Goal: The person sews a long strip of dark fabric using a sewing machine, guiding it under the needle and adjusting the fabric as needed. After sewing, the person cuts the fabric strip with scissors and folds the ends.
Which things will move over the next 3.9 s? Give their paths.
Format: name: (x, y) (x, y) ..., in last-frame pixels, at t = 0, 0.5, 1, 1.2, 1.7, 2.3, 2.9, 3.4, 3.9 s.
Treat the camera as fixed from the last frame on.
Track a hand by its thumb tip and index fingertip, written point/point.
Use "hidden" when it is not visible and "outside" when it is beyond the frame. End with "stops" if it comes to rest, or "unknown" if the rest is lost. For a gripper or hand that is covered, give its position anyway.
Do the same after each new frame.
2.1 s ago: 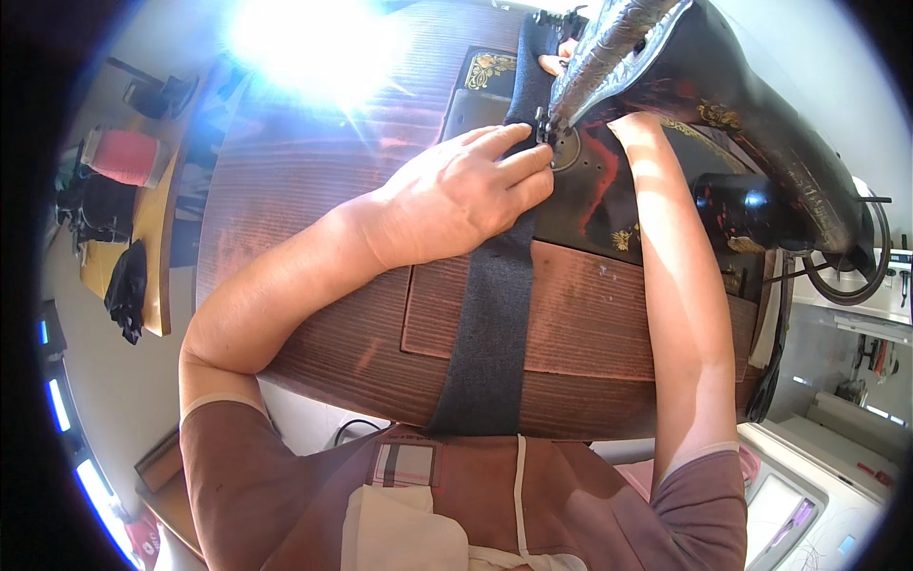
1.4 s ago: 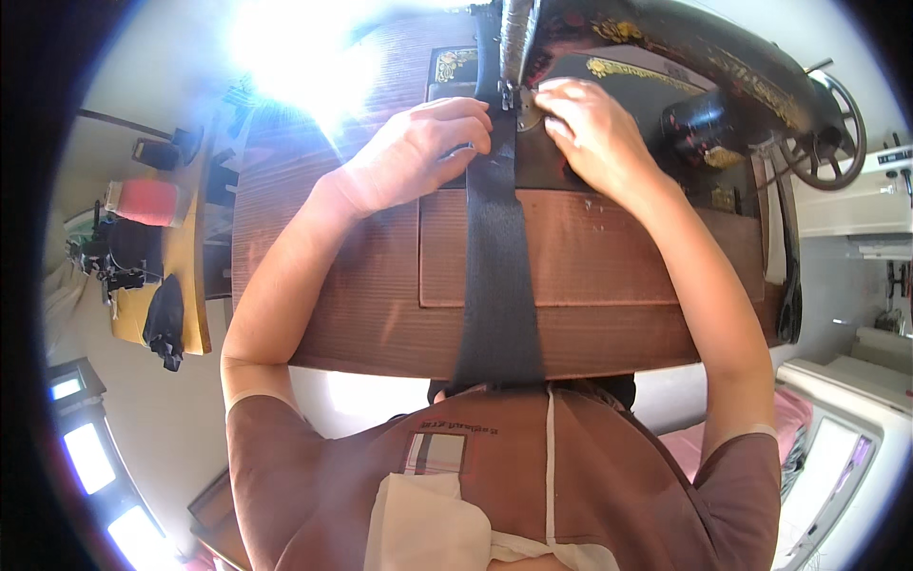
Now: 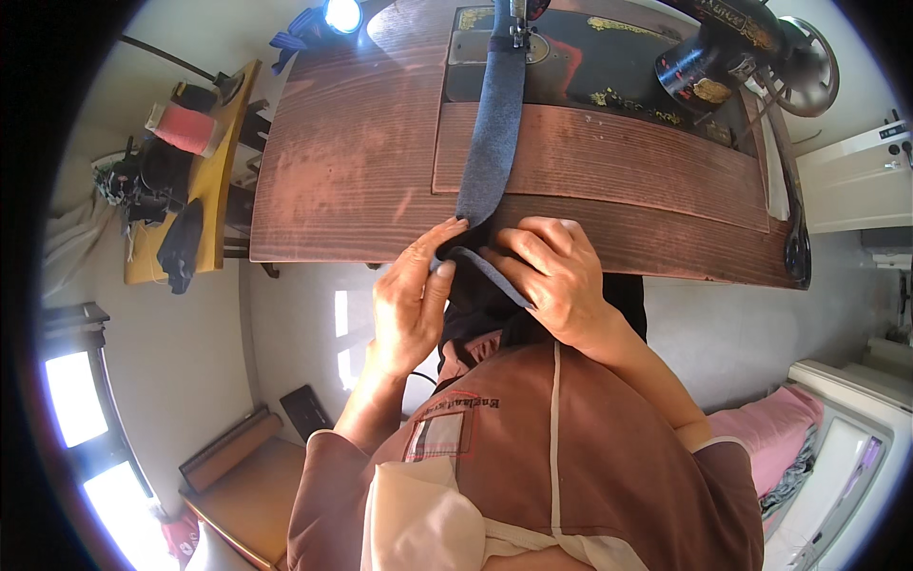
long dark fabric strip: (492, 150) (495, 136) (510, 160) (513, 168) (513, 169) (512, 173) (511, 169) (512, 134) (509, 126)
left hand: (449, 265)/(454, 229) (431, 255)/(441, 237) (479, 282)/(474, 271) (489, 288)/(486, 275) (497, 291)/(496, 274) (491, 290)/(489, 278) (506, 294)/(496, 276) (499, 259)/(524, 242) (483, 263)/(502, 248)
right hand: (502, 274)/(492, 251) (480, 274)/(465, 242) (539, 282)/(532, 258) (540, 290)/(537, 265) (547, 290)/(545, 272) (548, 293)/(544, 275) (543, 289)/(540, 273) (546, 298)/(545, 297) (554, 37)/(562, 33)

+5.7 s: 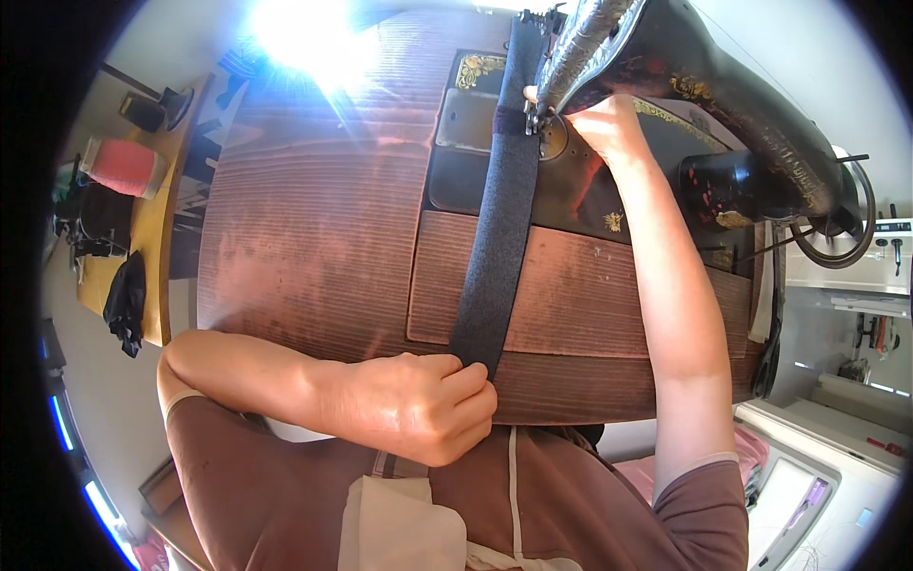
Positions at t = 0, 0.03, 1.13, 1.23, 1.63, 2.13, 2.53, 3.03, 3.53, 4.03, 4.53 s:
long dark fabric strip: (502, 228) (502, 229) (502, 221) (501, 224) (501, 220) (501, 213) (501, 210) (506, 202) (507, 196) stops
left hand: (443, 414)/(452, 400) (443, 414)/(451, 401) (438, 410)/(440, 399) (437, 409)/(437, 398) (438, 408)/(451, 391) (439, 393)/(449, 377) (435, 388)/(455, 371) (439, 374)/(458, 359) (453, 356)/(475, 339) (462, 347)/(487, 328) (459, 333)/(483, 313)
right hand: (550, 103)/(548, 105) (550, 103)/(548, 105) (549, 102)/(550, 104) (546, 105)/(547, 107) (549, 103)/(551, 105) (529, 93)/(540, 75) (542, 84)/(544, 65) (560, 72)/(554, 49) (541, 94)/(537, 80) (533, 82)/(543, 36) (538, 75)/(540, 38)

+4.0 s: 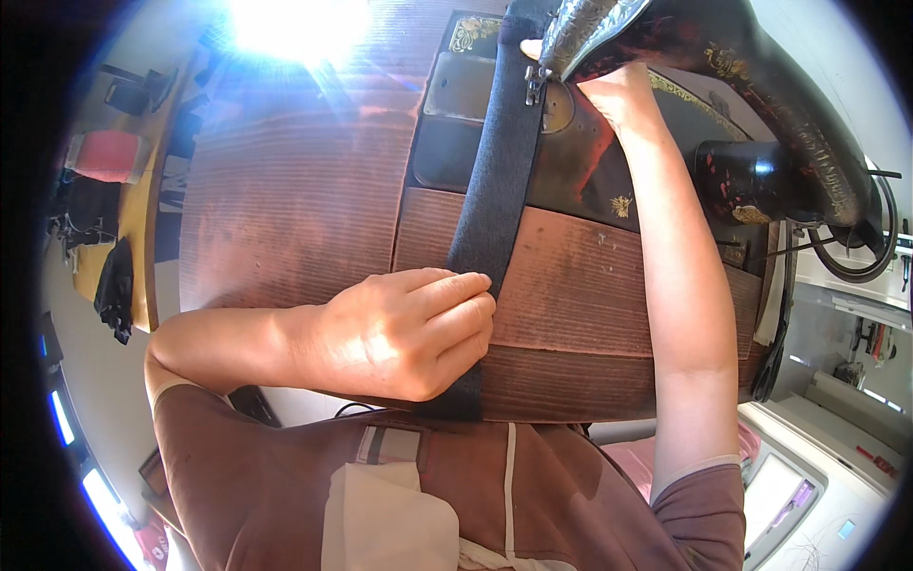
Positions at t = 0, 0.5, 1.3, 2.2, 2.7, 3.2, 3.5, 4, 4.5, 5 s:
long dark fabric strip: (504, 171) (502, 168) (503, 165) (500, 164) (500, 157) (503, 146) (515, 134) (509, 129) (514, 117) (514, 101)
left hand: (446, 338)/(472, 319) (443, 322)/(469, 302) (445, 303)/(473, 279) (458, 270)/(486, 241) (465, 245)/(488, 222) (470, 230)/(494, 206) (479, 217)/(504, 193) (478, 210)/(513, 179) (480, 199)/(516, 166) (487, 183)/(522, 152)
right hand: (535, 48)/outside (540, 40)/(544, 1) (531, 35)/outside (590, 2)/outside (579, 8)/outside (578, 5)/outside (563, 9)/outside outside outside (587, 16)/(557, 12)

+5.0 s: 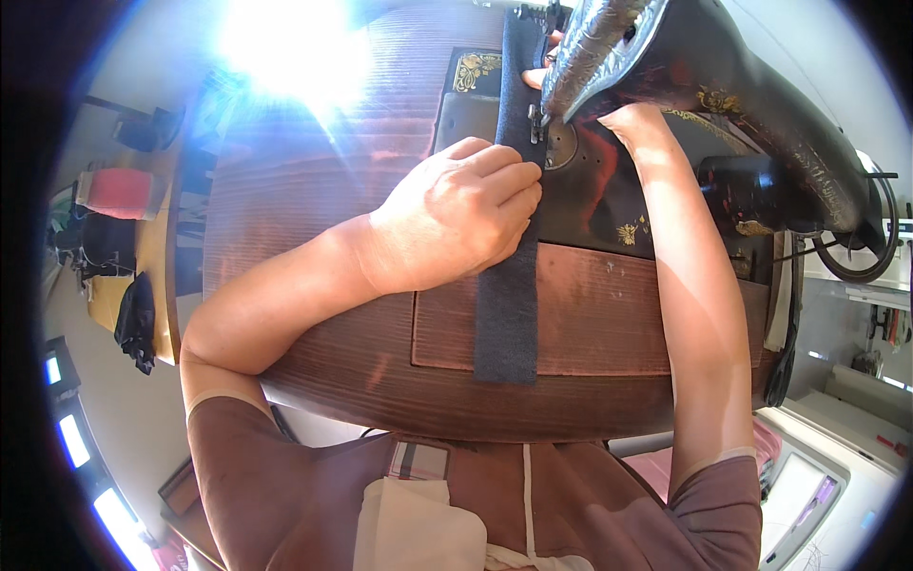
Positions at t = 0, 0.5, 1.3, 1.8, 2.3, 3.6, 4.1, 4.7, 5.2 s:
long dark fabric strip: (519, 136) (520, 119) (527, 100) (528, 100) (530, 93) (547, 157) (522, 191) (517, 210) (521, 219)
left hand: (499, 219)/(530, 187) (506, 205)/(535, 175) (521, 189)/(542, 160) (522, 188)/(522, 175) (519, 164)/(528, 142) (524, 20)/(537, 10) (494, 185)/(500, 149) (476, 295)/(488, 276) (493, 314)/(511, 302)
right hand: (583, 41)/(554, 39) (539, 73)/(557, 68) (563, 56)/(547, 36) (589, 23)/(575, 13) (544, 13)/(542, 15) (564, 1)/outside (602, 277)/(593, 262) (527, 340)/(522, 318) (541, 374)/(530, 345)

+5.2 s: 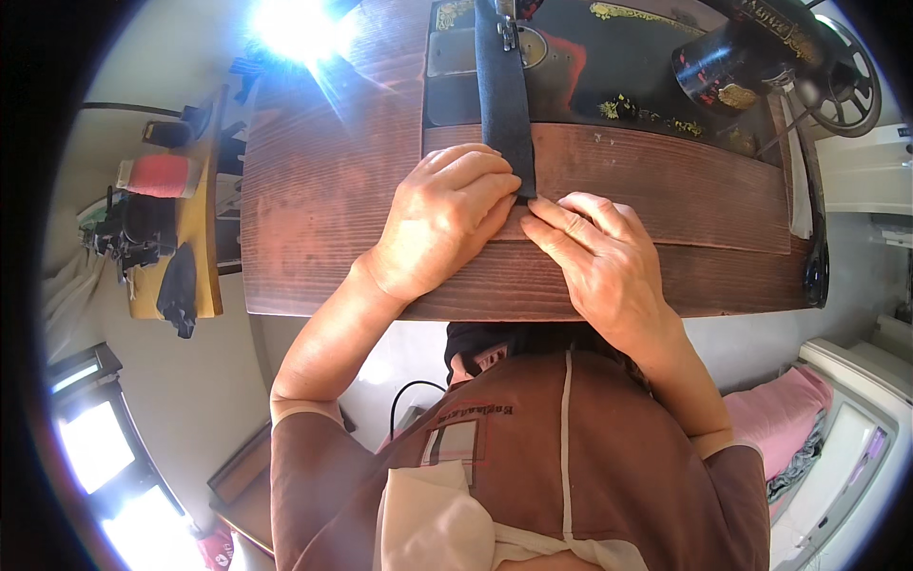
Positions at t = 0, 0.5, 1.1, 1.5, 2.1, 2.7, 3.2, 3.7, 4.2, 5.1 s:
long dark fabric strip: (504, 100) (505, 110) (504, 95) (504, 86) (496, 67) (509, 90) (499, 72) (504, 73) (499, 70) (499, 60)
left hand: (500, 197)/(513, 179) (505, 204)/(515, 184) (492, 225)/(514, 194) (491, 231)/(515, 206) (492, 223)/(509, 200) (493, 230)/(510, 201) (494, 224)/(511, 195) (493, 218)/(507, 187) (490, 206)/(502, 179) (493, 177)/(500, 150)
right hand: (555, 252)/(539, 222) (553, 255)/(538, 226) (564, 233)/(546, 204) (565, 239)/(544, 210) (557, 27)/(568, 20) (558, 2)/(540, 6) (525, 4)/outside (520, 18)/outside (516, 12)/(530, 6) outside

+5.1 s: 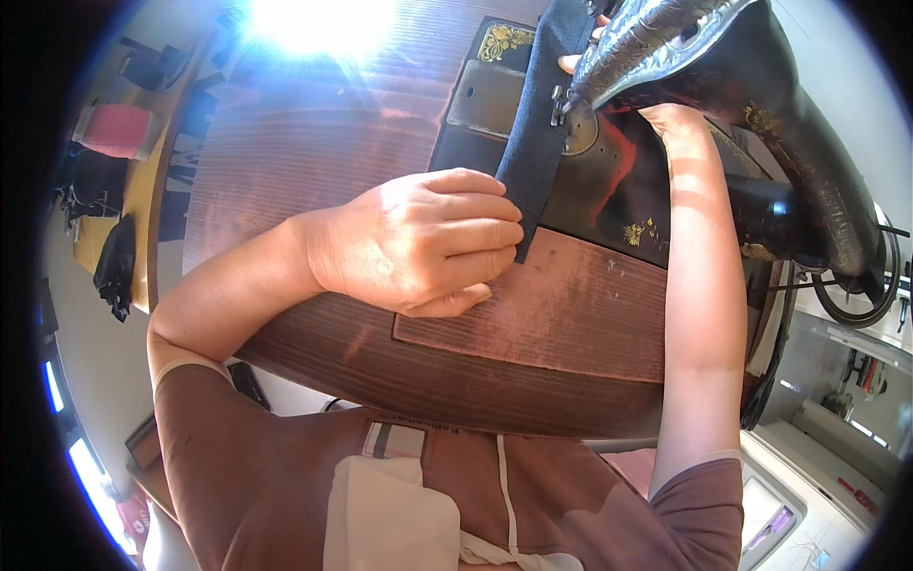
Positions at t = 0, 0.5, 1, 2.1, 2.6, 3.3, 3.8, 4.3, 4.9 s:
long dark fabric strip: (538, 128) (541, 115) (543, 109) (544, 93) (542, 86) (545, 74) (546, 62) (554, 44) (556, 39)
left hand: (488, 281)/(503, 248) (495, 262)/(494, 239) (504, 244)/(510, 219) (510, 211)/(524, 181) (502, 189)/(526, 169) (505, 172)/(535, 147) (505, 162)/(540, 131) (508, 143)/(545, 117) (500, 129)/(541, 114)
right hand: (661, 30)/(615, 19) (671, 35)/(608, 18) (662, 30)/(605, 19) (658, 33)/(603, 21) (649, 27)/(595, 15) (645, 26)/(593, 13) (641, 20)/(589, 5) (742, 45)/(701, 13) (738, 39)/(701, 8)

